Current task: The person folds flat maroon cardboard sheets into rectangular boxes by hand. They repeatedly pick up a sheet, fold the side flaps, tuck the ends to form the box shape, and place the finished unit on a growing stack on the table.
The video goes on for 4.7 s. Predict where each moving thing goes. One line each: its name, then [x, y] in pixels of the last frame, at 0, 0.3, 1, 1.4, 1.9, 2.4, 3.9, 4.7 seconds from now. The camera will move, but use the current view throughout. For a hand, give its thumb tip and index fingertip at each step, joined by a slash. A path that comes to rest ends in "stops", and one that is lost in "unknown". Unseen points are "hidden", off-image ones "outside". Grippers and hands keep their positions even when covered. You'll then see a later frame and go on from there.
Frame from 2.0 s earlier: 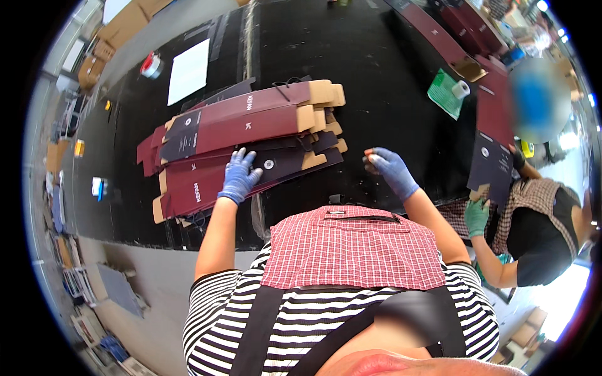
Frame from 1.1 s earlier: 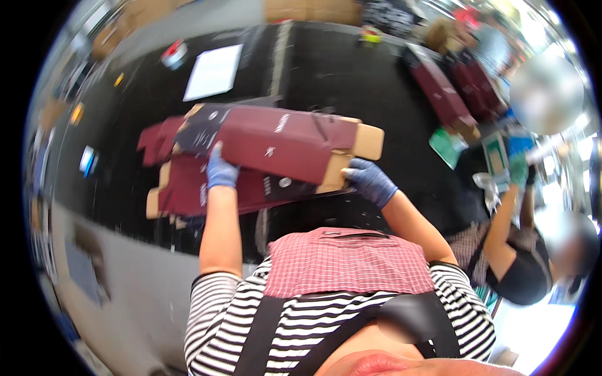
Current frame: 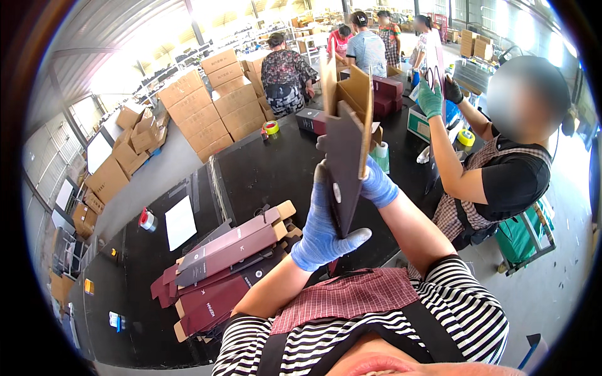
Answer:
maroon cardboard box: [346, 160] [331, 168] [337, 181] [344, 175] [346, 176] [327, 161] [356, 185] [359, 194]
left hand: [369, 232]/[313, 165] [338, 217]/[273, 169] [336, 214]/[303, 151] [342, 226]/[303, 147] [346, 235]/[324, 175] [350, 237]/[326, 164] [374, 235]/[359, 177] [378, 234]/[359, 177]
right hand: [368, 170]/[328, 128] [353, 198]/[326, 163] [396, 170]/[382, 108] [379, 155]/[374, 93] [371, 195]/[372, 130] [375, 180]/[360, 130] [378, 175]/[370, 163] [380, 178]/[374, 165]

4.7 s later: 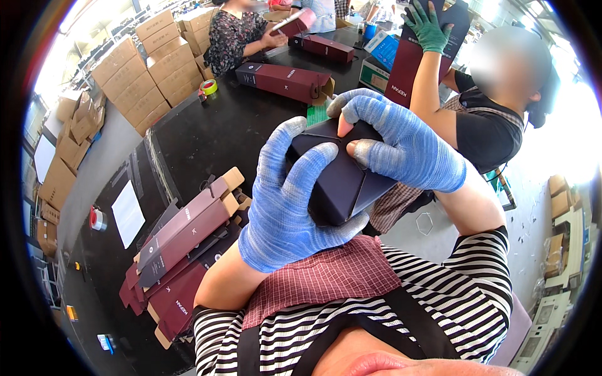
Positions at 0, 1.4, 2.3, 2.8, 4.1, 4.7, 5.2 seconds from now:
maroon cardboard box: [344, 177] [335, 165] [261, 97] [261, 91] stops
maroon cardboard box: [186, 230] [186, 230] [186, 230] [186, 230] [159, 263] [222, 192] [217, 141]
left hand: [355, 212]/[332, 146] [344, 208]/[279, 117] [244, 95]/[221, 105] [265, 216]/[261, 205] [266, 235]/[263, 227] [222, 178]/[157, 169] [223, 156]/[218, 138]
right hand: [355, 145]/[347, 128] [349, 115]/[325, 105] [359, 129]/[347, 107] [287, 283]/[264, 281] [274, 189]/[272, 180] [259, 147]/[269, 146] [270, 109]/[262, 86]

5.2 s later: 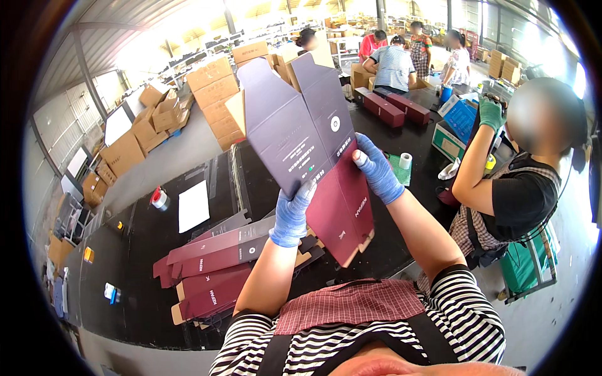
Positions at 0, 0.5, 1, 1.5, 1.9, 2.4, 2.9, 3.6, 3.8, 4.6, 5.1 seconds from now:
maroon cardboard box: [315, 164] [345, 164] [365, 197] [393, 210] [400, 209] [398, 210] [400, 210] [397, 211] [397, 211] [398, 212] [412, 209]
left hand: [310, 181]/[307, 167] [346, 210]/[295, 161] [336, 178]/[333, 119] [379, 224]/[367, 137] [386, 238]/[384, 163] [385, 243]/[382, 173] [383, 253]/[382, 187] [384, 247]/[394, 184] [381, 256]/[390, 196] [385, 260]/[400, 192] [390, 242]/[401, 207]
right hand: [354, 155]/[349, 135] [364, 217]/[346, 166] [386, 220]/[354, 189] [432, 191]/[433, 147] [431, 196]/[429, 165] [425, 228]/[420, 164] [426, 235]/[424, 169] [419, 203]/[432, 147] [416, 205]/[428, 146] [417, 207]/[420, 149] [419, 207]/[430, 146]

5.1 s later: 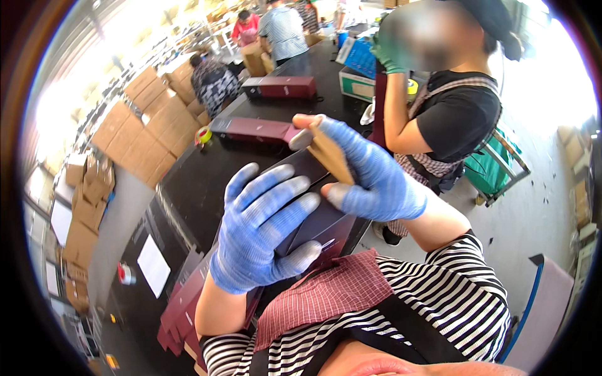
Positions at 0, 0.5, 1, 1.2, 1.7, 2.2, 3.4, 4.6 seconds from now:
maroon cardboard box: [318, 207] [321, 189] [339, 186] [345, 184] [356, 182] [361, 182] [358, 185] [283, 186]
left hand: [317, 245]/[311, 200] [357, 195]/[349, 162] [387, 175]/[376, 146] [392, 172]/[381, 143] [392, 188]/[352, 112] [389, 196]/[340, 123] [390, 200]/[346, 132] [307, 241]/[273, 210]
right hand: [332, 191]/[311, 119] [373, 97]/[336, 105] [373, 107]/[358, 113] [376, 113]/[364, 114] [384, 127]/[373, 121] [377, 143]/[374, 133] [370, 156]/[367, 144] [307, 230]/[296, 197]

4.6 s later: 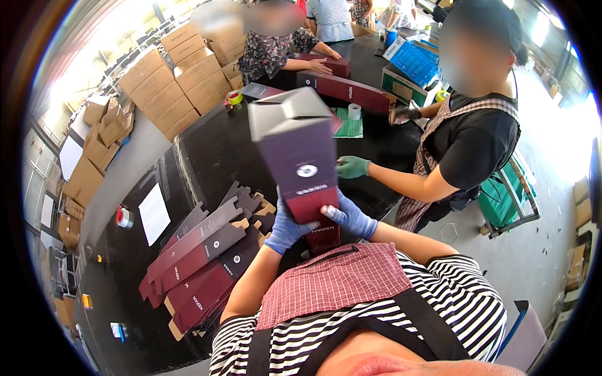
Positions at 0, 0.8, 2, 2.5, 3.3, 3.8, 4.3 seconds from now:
maroon cardboard box: [303, 164] [233, 115] [274, 120] stops
maroon cardboard box: [212, 287] [212, 287] [205, 275] [107, 257] [262, 166] [276, 172] [280, 174]
left hand: [317, 222]/[290, 184] [224, 113]/[226, 121] [248, 275]/[238, 251] [164, 212]/[163, 193] [268, 194]/[209, 143] [117, 164]/[198, 67] [188, 163]/[229, 87]
right hand: [322, 210]/[318, 176] [351, 230]/[350, 224] [320, 256]/[319, 253] [285, 181]/[286, 156] [309, 188]/[271, 125] [348, 185]/[306, 103] [299, 149]/[267, 108]

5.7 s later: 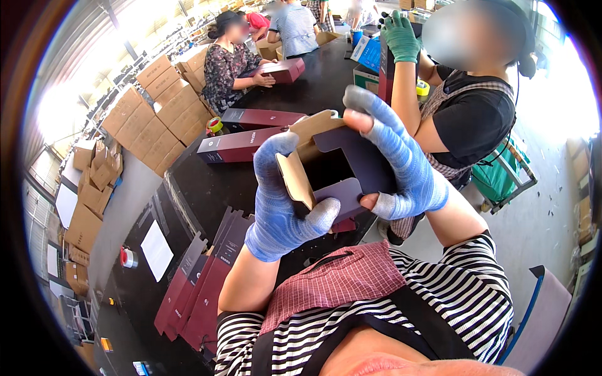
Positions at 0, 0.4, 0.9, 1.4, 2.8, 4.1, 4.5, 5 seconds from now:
maroon cardboard box: [337, 174] [328, 177] [327, 180] [325, 180] [336, 178] [326, 182] [327, 180] [329, 175]
left hand: [335, 206]/[291, 139] [334, 198]/[305, 133] [328, 196]/[304, 141] [331, 198]/[303, 137] [337, 207]/[308, 134] [314, 213]/[311, 174] [315, 211]/[310, 174] [321, 224]/[317, 166]
right hand: [364, 203]/[349, 124] [359, 195]/[335, 163] [350, 201]/[332, 157] [344, 198]/[331, 156] [346, 206]/[330, 139] [350, 219]/[328, 161] [352, 218]/[330, 162] [348, 211]/[330, 140]

